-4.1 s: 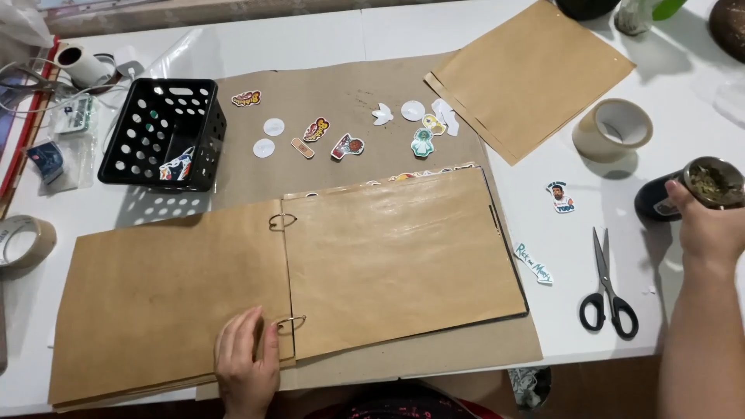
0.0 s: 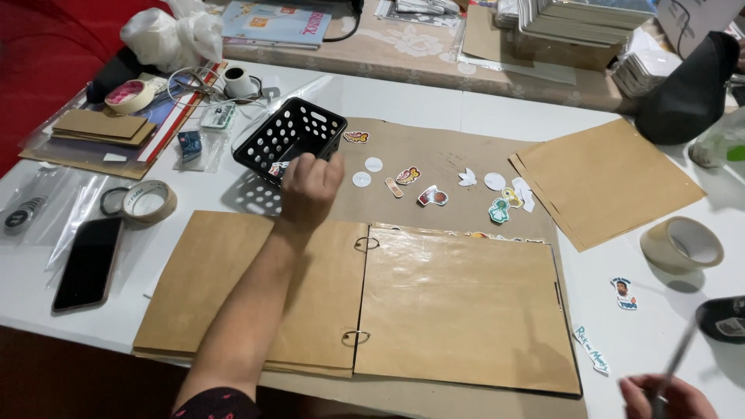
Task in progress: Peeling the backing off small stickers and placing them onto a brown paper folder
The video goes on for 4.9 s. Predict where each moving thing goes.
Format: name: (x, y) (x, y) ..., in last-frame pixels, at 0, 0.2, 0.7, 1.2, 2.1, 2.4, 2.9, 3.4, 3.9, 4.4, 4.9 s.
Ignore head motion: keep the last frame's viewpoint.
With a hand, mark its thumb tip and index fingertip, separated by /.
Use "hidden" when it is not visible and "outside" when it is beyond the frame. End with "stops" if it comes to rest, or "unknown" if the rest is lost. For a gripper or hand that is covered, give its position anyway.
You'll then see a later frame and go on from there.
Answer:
black-handled scissors: hidden (531, 335) (508, 310) (520, 317) (537, 338) outside outside (481, 413) (483, 411) (481, 407) (471, 412)
small piece of clear tape: hidden (409, 231) (451, 295) (466, 305) (471, 337) (455, 331) (472, 350) (478, 356) (477, 353) (475, 350) (471, 345)
left hand: (338, 158)/(337, 160) (407, 232)/(408, 229) (449, 298)/(448, 302) (454, 305)/(450, 307) (450, 343)/(445, 343) (432, 330)/(427, 336) (454, 349)/(449, 352) (463, 361)/(458, 363) (460, 356)/(454, 361) (458, 353)/(455, 355) (472, 354)/(440, 278)

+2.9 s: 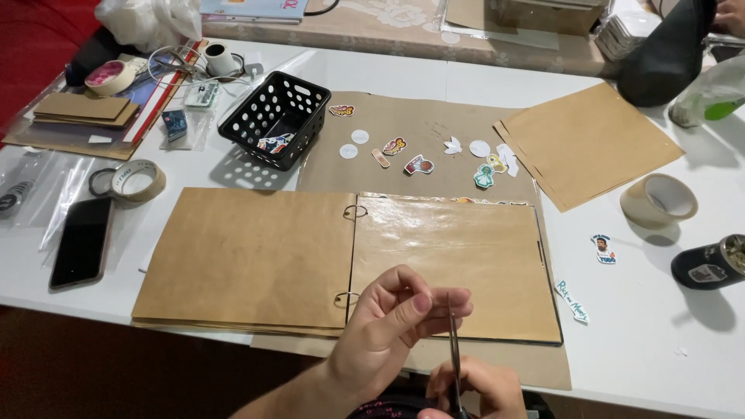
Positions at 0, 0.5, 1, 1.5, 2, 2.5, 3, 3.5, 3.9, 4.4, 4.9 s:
black-handled scissors: (456, 370) (459, 363) (461, 361) (460, 360) (452, 366) (465, 364) (463, 355) (461, 352) (473, 352) (498, 368) (525, 386)
small piece of clear tape: (445, 299) (450, 305) (450, 302) (448, 300) (445, 296) (445, 290) (455, 294) (454, 292) (447, 291) (472, 291) (469, 313)
left hand: (428, 299)/(423, 303) (436, 309)/(432, 312) (433, 306)/(429, 311) (431, 303)/(429, 305) (444, 303)/(417, 237) (439, 294)/(438, 289) (450, 299)/(448, 294) (450, 298)/(449, 295) (444, 297)/(443, 292) (457, 312)/(420, 213) (469, 319)/(433, 226)
right hand: (415, 416)/(438, 396) (416, 405)/(443, 394) (423, 405)/(445, 392) (417, 396)/(444, 390) (413, 396)/(438, 386) (426, 405)/(447, 387) (420, 397)/(442, 378) (417, 390)/(443, 375) (424, 379)/(452, 373) unknown

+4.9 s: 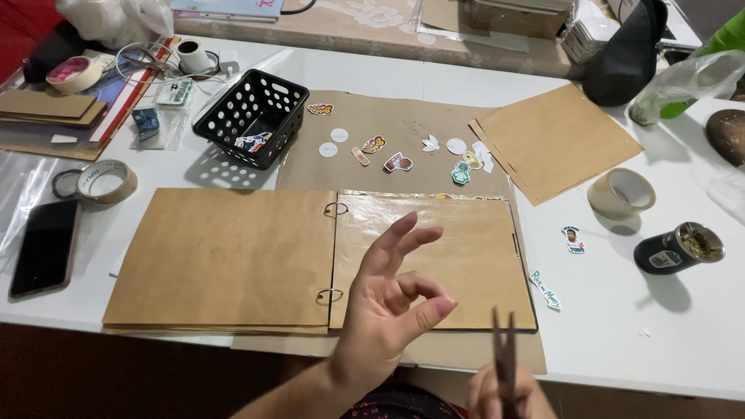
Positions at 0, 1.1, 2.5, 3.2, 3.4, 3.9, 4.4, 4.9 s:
black-handled scissors: (505, 372) (607, 305) stops
small piece of clear tape: (451, 301) hidden hidden hidden hidden hidden (456, 336) (454, 334)
left hand: (450, 307)/(414, 220) (462, 388)/(417, 338) (424, 364)/(412, 271) (327, 314)/(341, 271) (328, 315)/(344, 271) (389, 344)/(369, 274) (438, 336)/(432, 285) (442, 339)/(433, 291)
right hand: (502, 411)/(496, 412) (484, 334)/(466, 341) (555, 382)/(554, 385) (565, 387)/(564, 396) (574, 380)/(575, 381) (449, 359)/(482, 324) (468, 348)/(494, 315) (460, 351)/(492, 306)

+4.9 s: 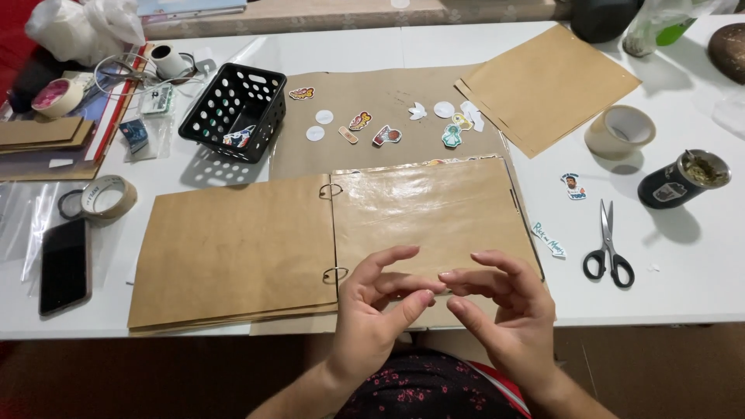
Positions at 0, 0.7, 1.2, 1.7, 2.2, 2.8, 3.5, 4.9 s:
small piece of clear tape: (442, 289) (415, 259) (395, 238) (403, 265) (427, 260) (426, 307) (417, 299) (426, 294)
left hand: (431, 295)/(417, 250) (404, 292)/(386, 252) (397, 281)/(369, 241) (400, 277)/(375, 242) (396, 287)/(361, 246) (409, 340)/outside (420, 330)/(421, 352) (423, 296)/(401, 224)
right hand: (451, 304)/(477, 257) (474, 219)/(512, 177) (408, 254)/(415, 210) (410, 289)/(432, 231) (430, 266)/(448, 223) (436, 307)/(432, 253) (438, 304)/(433, 250) (431, 303)/(441, 282)

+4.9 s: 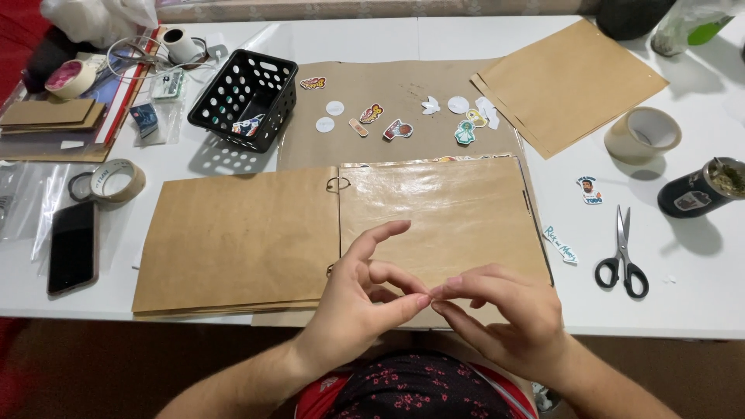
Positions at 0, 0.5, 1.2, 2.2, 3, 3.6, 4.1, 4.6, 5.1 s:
small piece of clear tape: (432, 297) (430, 295) hidden hidden (476, 304) (451, 323) (420, 309) hidden hidden
green and white figure sticker: (466, 133) (466, 133) (466, 133) (477, 126) (468, 302) (451, 330) (419, 313) (388, 276) (375, 252)
left hand: (428, 298)/(409, 223) (430, 297)/(409, 227) (359, 156)/(350, 123) (465, 138)/(473, 99) (443, 308)/(442, 292) (443, 333)/(415, 310) (408, 321)/(353, 257) (379, 282)/(327, 230) (377, 260)/(331, 193)
right hand: (437, 306)/(449, 286) (448, 321)/(438, 303) (464, 266)/(491, 241) (480, 260)/(511, 236) (485, 372)/(556, 333) (469, 346)/(515, 366) (452, 332)/(480, 314) (412, 294)/(438, 263) (392, 256)/(408, 207)

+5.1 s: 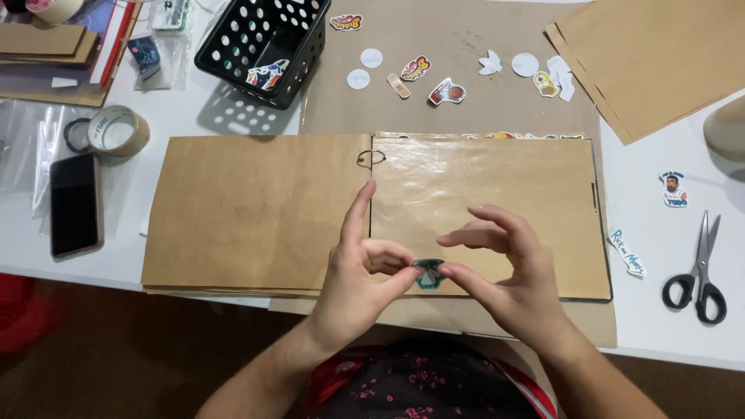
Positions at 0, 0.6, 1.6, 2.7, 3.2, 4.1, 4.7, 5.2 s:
green and white figure sticker: (428, 274) (401, 159) (401, 147) (407, 151) (406, 157) stops
yellow cartoon sticker: (545, 85) (545, 85) (545, 85) (545, 85) (546, 83) (540, 163) (471, 245) (475, 287)
left hand: (423, 272)/(371, 183) (404, 223)/(363, 154) (415, 227)/(374, 148) (418, 221)/(382, 144) (400, 201)/(352, 140) (401, 202)/(356, 141) (476, 337)/(483, 316) (414, 333)/(423, 319)
right hand: (443, 271)/(472, 214) (412, 151)/(429, 115) (407, 150)/(423, 109) (400, 164)/(426, 95) (547, 91)/(585, 47) (552, 170)/(594, 194) (488, 275)/(510, 276) (493, 290)/(490, 287)

